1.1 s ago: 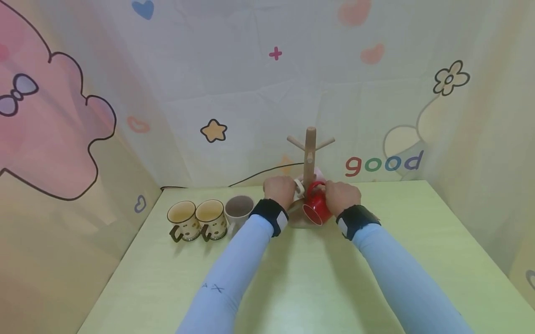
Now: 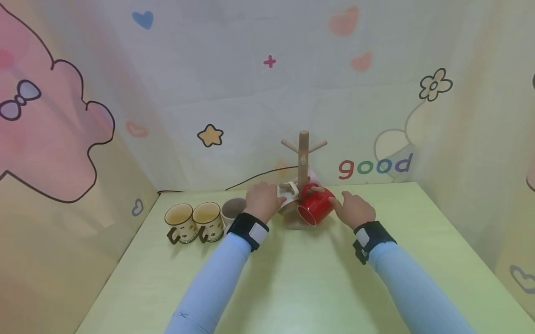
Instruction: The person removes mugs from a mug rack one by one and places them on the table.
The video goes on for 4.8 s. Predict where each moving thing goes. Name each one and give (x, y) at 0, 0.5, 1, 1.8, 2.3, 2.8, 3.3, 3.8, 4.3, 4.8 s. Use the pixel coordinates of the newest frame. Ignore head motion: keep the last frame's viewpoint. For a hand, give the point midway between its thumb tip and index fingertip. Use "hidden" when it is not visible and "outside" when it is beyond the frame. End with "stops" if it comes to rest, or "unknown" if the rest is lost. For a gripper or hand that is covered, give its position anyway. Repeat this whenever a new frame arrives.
red mug: (315, 207) (315, 207) (315, 207) (317, 205) (316, 205) (320, 206) (327, 206) (337, 216) (342, 232) (333, 232)
left hand: (282, 196) (287, 224) (285, 248) (281, 251) (281, 253) (282, 255) (285, 260) (282, 262) (280, 261) (289, 253)
right hand: (337, 196) (333, 209) (323, 212) (320, 203) (320, 201) (325, 203) (331, 203) (341, 215) (346, 229) (338, 228)

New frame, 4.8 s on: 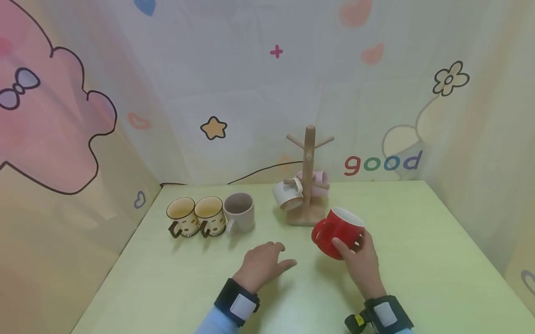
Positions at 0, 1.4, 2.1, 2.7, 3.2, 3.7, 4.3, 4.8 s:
red mug: (339, 233) (318, 241) (312, 244) (310, 244) (296, 238) (278, 236) (241, 245) (208, 247)
left hand: (292, 251) (305, 251) (305, 252) (299, 251) (286, 246) (270, 242) (238, 252) (206, 256)
right hand: (343, 227) (322, 239) (317, 243) (315, 241) (323, 241) (340, 254) stops

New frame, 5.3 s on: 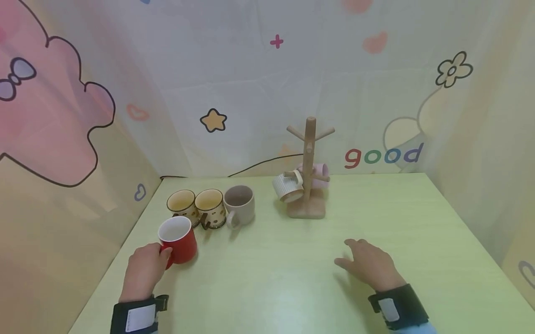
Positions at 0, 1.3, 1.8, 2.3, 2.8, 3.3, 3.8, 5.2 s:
red mug: (178, 240) (170, 245) stops
left hand: (179, 249) (172, 255) (171, 249) (188, 229) (230, 216) (260, 208) (274, 201) (288, 178)
right hand: (340, 248) (338, 249) (339, 249) (339, 250) (340, 250) (340, 250) (337, 236) (324, 177)

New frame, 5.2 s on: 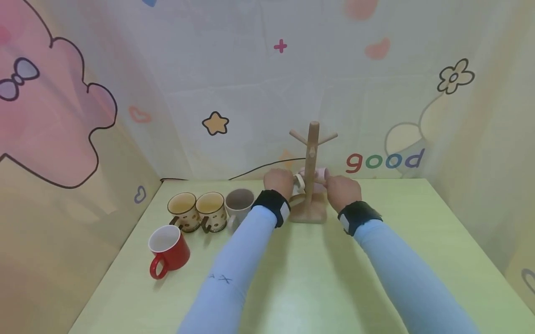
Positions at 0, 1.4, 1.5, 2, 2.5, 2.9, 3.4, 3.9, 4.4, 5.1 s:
left hand: (290, 182) (299, 187) (300, 187) (302, 188) (304, 189) (305, 188) (307, 186) (307, 187) (306, 186) (309, 191)

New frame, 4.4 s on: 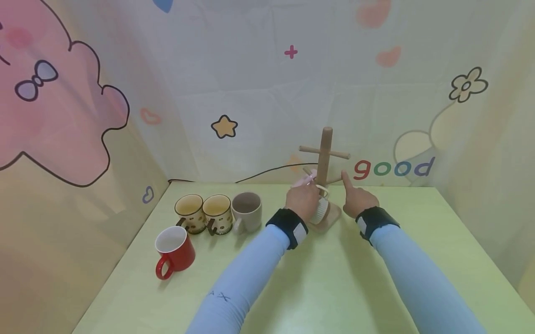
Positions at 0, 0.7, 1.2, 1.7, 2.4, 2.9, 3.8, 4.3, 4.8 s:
left hand: (314, 191) (316, 196) (315, 196) (299, 193) (293, 192) (296, 190) (300, 182) (299, 187) (301, 191)
right hand: (344, 188) (342, 186) (341, 185) (319, 198) (317, 197) (323, 198) (331, 197) (334, 192) (335, 190)

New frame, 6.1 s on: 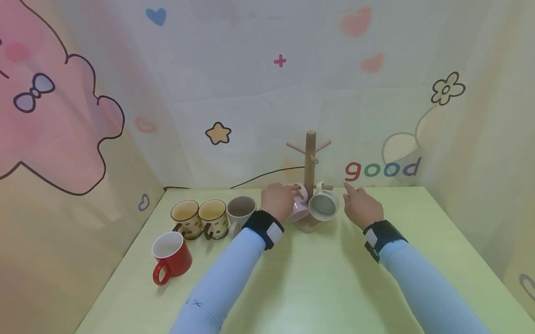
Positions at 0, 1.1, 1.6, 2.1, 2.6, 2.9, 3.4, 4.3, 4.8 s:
white mug: (324, 204) (324, 204) (320, 201) (319, 202) (322, 202) (328, 203) (341, 203) (319, 241) (317, 260)
left hand: (292, 195) (293, 239) (291, 243) (290, 245) (291, 247) (290, 248) (286, 251) (293, 239) (302, 262)
right hand: (344, 189) (332, 207) (325, 204) (323, 205) (326, 205) (330, 206) (340, 209) (324, 238) (318, 252)

